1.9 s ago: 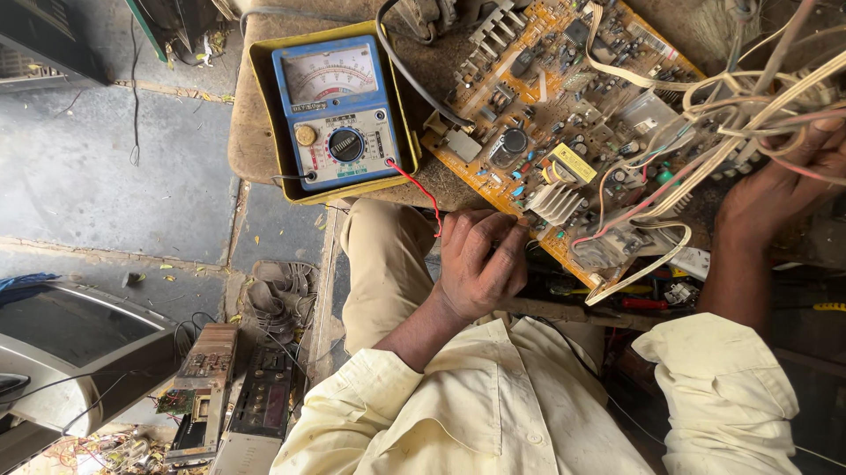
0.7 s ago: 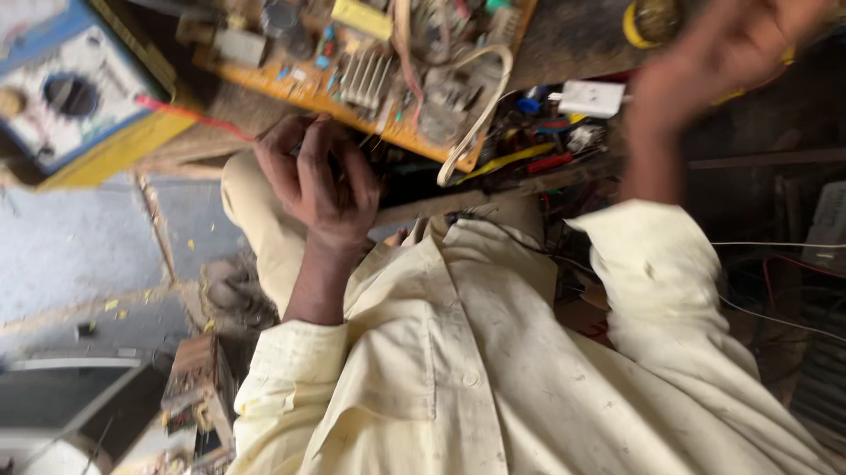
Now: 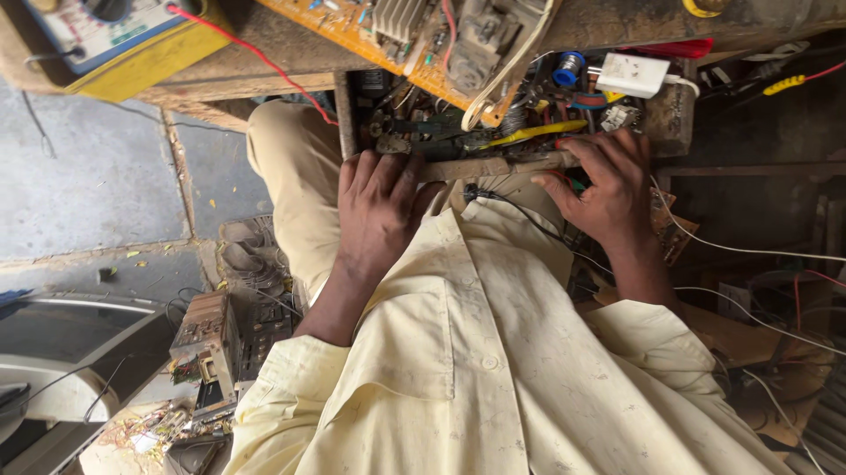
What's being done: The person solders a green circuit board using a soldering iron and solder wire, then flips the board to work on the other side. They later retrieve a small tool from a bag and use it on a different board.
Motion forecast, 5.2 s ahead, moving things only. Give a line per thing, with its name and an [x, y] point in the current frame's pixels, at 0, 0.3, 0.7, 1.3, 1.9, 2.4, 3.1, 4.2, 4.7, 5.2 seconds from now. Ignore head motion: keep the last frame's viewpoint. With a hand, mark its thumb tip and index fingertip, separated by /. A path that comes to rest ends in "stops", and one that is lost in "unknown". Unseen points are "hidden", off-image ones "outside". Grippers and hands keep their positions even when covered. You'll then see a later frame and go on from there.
wooden drawer full of tools: [509, 125] [503, 142] [505, 152] [510, 154] [504, 157] [526, 163] [507, 145] [493, 154] [524, 152] [515, 153]
red and grey fabric bag: hidden hidden hidden hidden hidden hidden [602, 160] [627, 163] [623, 223] [678, 248]
left hand: [438, 186]/[421, 155] [435, 228]/[420, 205] [433, 238]/[424, 217] [434, 240]/[424, 216] [435, 240]/[424, 214] [490, 244]/[482, 211] [552, 227]/[541, 209] [541, 225]/[542, 213] [558, 224]/[546, 211] [558, 232]/[544, 212]
right hand: [537, 175]/[563, 146] [535, 219]/[558, 190] [530, 229]/[559, 197] [580, 202]/[605, 171] [588, 183]/[596, 165] [625, 210]/[657, 195] [575, 213]/[574, 216] [626, 187]/[627, 187] [663, 232]/[667, 234] [740, 289]/[755, 295]

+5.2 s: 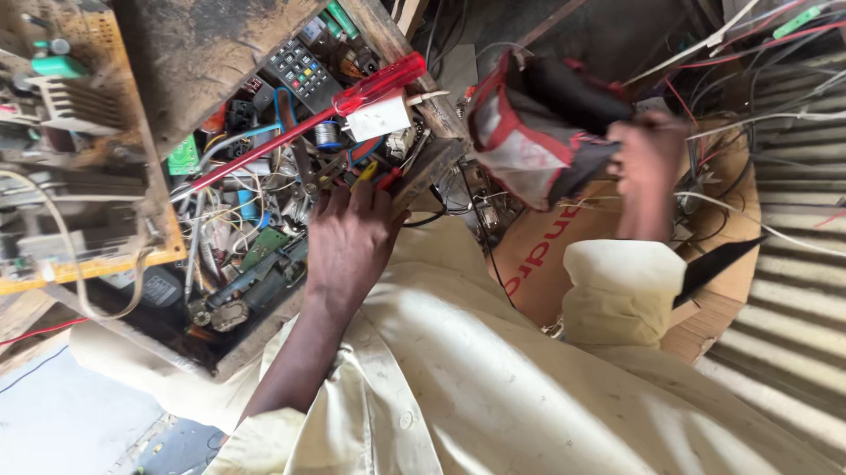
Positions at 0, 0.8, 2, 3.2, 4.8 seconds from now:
wooden drawer full of tools: [284, 198] [321, 120] stops
red and grey fabric bag: [542, 129] [606, 204] [357, 263] [314, 281] [599, 294]
left hand: [406, 217]/[377, 210] [396, 243]/[295, 167] [177, 328]/[84, 284] [225, 383]/[82, 333] [370, 353]/[367, 325]
right hand: [618, 127]/[633, 124] [603, 215]/[631, 174] [407, 400]/[368, 295] [289, 223]/[253, 202] [525, 241]/[539, 201]

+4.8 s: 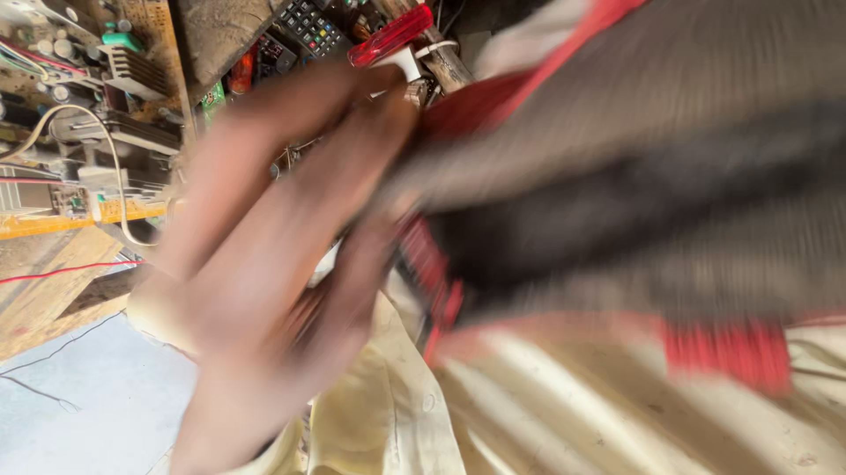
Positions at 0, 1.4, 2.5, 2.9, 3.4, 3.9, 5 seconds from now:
red and grey fabric bag: [621, 198] outside hidden hidden hidden hidden hidden
yellow-handled screwdriver: hidden hidden [343, 212] [134, 362] [169, 302] [160, 296] [178, 282]
left hand: [362, 202]/[338, 104] [273, 312]/[230, 247] [158, 222]/[162, 191] [131, 228]/[131, 204] [116, 235]/[120, 214] [118, 218]/[126, 207] [123, 203]/[135, 203]
right hand: [548, 189]/[561, 145] outside [350, 216]/[284, 190] [168, 362]/[134, 419] [161, 329]/[130, 378] [159, 337]/[107, 386] [185, 317]/[154, 353]

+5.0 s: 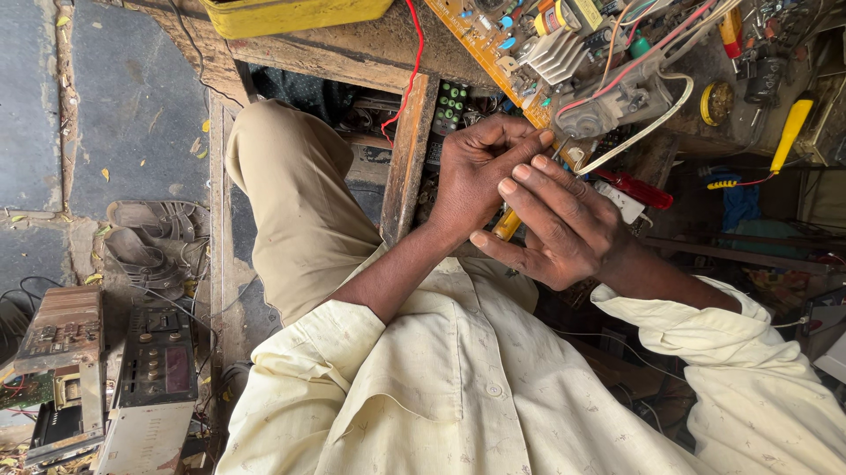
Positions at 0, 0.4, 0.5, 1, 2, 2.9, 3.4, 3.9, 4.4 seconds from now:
yellow-handled screwdriver: [518, 211] [516, 213] [516, 213] [518, 211] [521, 210] [516, 205] [516, 208] [516, 204] [548, 340]
right hand: [490, 230]/[472, 235] [496, 234]/[476, 227] [497, 233]/[476, 226] [494, 236]/[478, 233] [517, 211]/[487, 227] [501, 219]/[476, 218] [500, 220]/[474, 222] [503, 222]/[478, 219] [540, 363]/[544, 396]

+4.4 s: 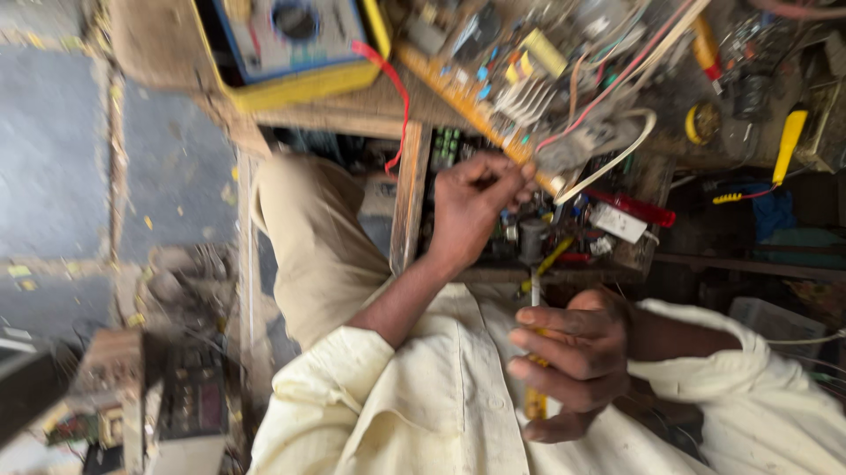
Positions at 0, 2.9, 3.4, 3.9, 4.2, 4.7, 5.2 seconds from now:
yellow-handled screwdriver: [535, 363] hidden [551, 197] stops
right hand: [532, 385]/[534, 418] [592, 224]/[601, 210] [600, 230]/[607, 217] [603, 226]/[611, 211] [601, 218]/[611, 201] stops

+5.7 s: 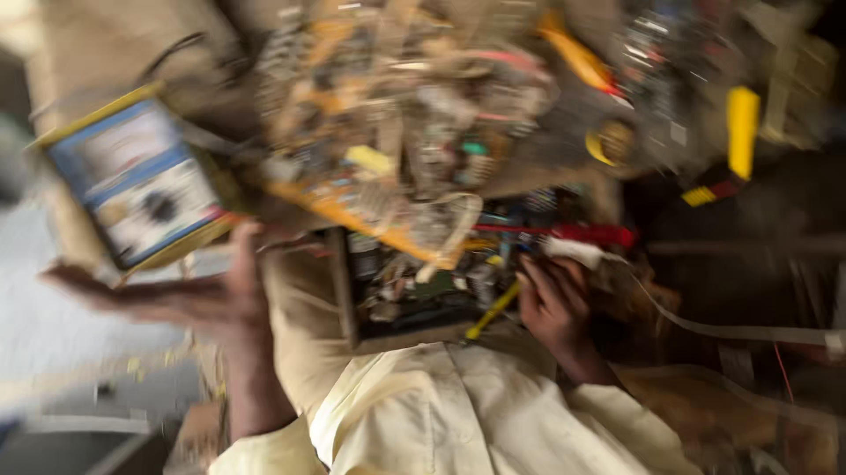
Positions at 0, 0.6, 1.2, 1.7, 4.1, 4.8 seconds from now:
blue analog multimeter in yellow case: [139, 182] [138, 183] [77, 226] outside outside outside
left hand: [249, 236]/[71, 289] [232, 223]/[71, 266] [171, 244]/outside outside [503, 396]/[516, 330] [347, 238]/[322, 208]
right hand: [525, 270]/[527, 256] [532, 281]/[538, 265] [632, 265]/[641, 255] outside/[520, 315] outside [507, 22]/[486, 4]

